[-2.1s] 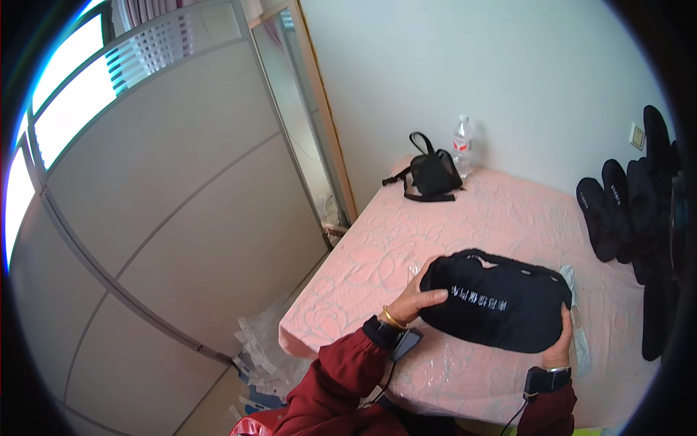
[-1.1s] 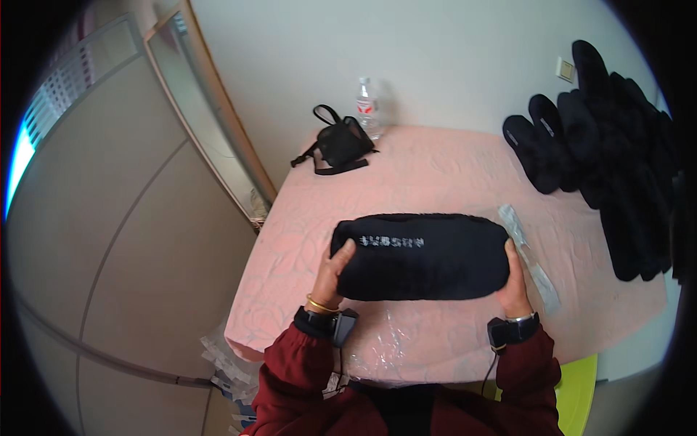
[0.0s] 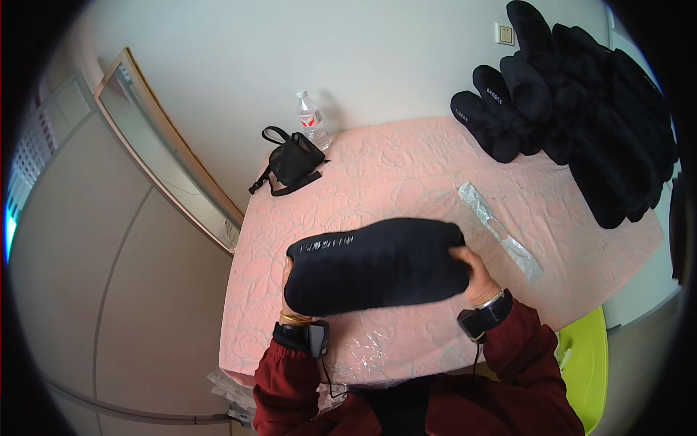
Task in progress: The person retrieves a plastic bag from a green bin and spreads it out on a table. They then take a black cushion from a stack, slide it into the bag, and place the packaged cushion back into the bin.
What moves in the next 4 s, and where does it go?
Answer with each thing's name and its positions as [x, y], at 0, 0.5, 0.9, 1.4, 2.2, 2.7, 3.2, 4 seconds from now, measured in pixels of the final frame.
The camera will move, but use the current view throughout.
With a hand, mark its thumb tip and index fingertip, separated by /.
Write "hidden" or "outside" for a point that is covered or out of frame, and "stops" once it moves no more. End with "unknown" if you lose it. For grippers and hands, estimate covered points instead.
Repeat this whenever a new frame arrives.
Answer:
black cushion with white lettering: [377, 267] [385, 251] [392, 247] [377, 288] [384, 262] [384, 267] [388, 260] [260, 290]
left hand: [295, 259]/[320, 244] [328, 291]/[304, 235] [316, 279]/[316, 250] [322, 304]/[327, 271] [323, 292]/[304, 239] [343, 291]/[332, 263] [347, 301]/[333, 256] [228, 362]/[238, 346]
right hand: [449, 269]/[439, 248] [459, 230]/[452, 207] [470, 234]/[462, 206] [452, 268]/[429, 254] [451, 250]/[450, 217] [434, 261]/[437, 237] [437, 243]/[442, 219] [477, 293]/[466, 287]

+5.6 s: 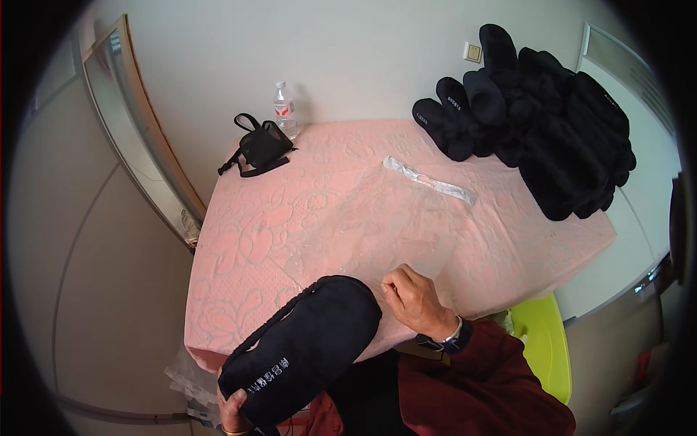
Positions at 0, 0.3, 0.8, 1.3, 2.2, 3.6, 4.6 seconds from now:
black cushion with white lettering: [302, 347] [298, 337] [339, 293] [369, 269] [361, 289] [374, 284] [377, 282]
clear plastic bag with white handle strip: [381, 240] [382, 251] [381, 271] [362, 272] [367, 290] [367, 285] [371, 281]
left hand: [238, 392]/[234, 364] [232, 379]/[230, 357] [281, 340]/[279, 317] [321, 309]/[331, 296] [287, 325]/[290, 305] [233, 308]/[240, 296] [370, 329]/[361, 257]
right hand: [387, 286]/[389, 285] [381, 297]/[386, 297] [345, 351]/[357, 351] [405, 305]/[410, 280] [397, 335]/[387, 339] [415, 300]/[410, 240] [431, 307]/[413, 248]

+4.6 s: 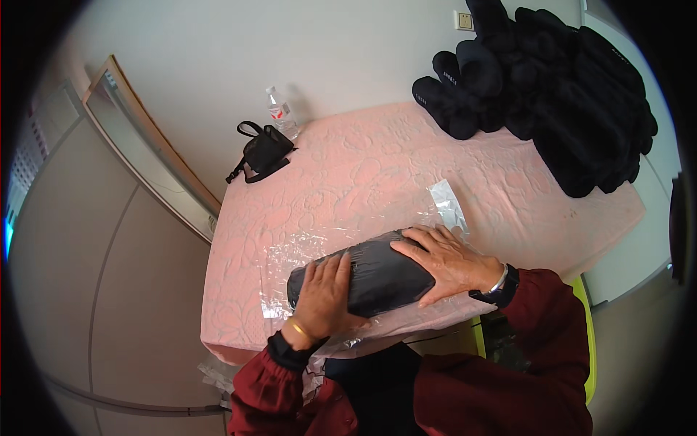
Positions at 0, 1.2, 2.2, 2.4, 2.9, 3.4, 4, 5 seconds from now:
black cushion with white lettering: [365, 278] [383, 280] [379, 284] [378, 282] [376, 281] [367, 282] [435, 282] [520, 340]
clear plastic bag with white handle strip: [365, 276] [383, 276] [380, 280] [379, 278] [382, 280] [386, 283] [445, 281] [523, 339]
left hand: [362, 324]/[347, 255] [328, 336]/[323, 271] [330, 349]/[324, 274] [326, 349]/[325, 273] [321, 342]/[305, 279] [321, 346]/[307, 281] [382, 336]/[362, 284] [358, 344]/[356, 300]
right hand: [425, 303]/[399, 243] [439, 299]/[429, 235] [412, 321]/[383, 262] [412, 318]/[384, 261] [435, 297]/[442, 254] [415, 340]/[421, 335] [434, 333]/[443, 307] [517, 345]/[513, 341]

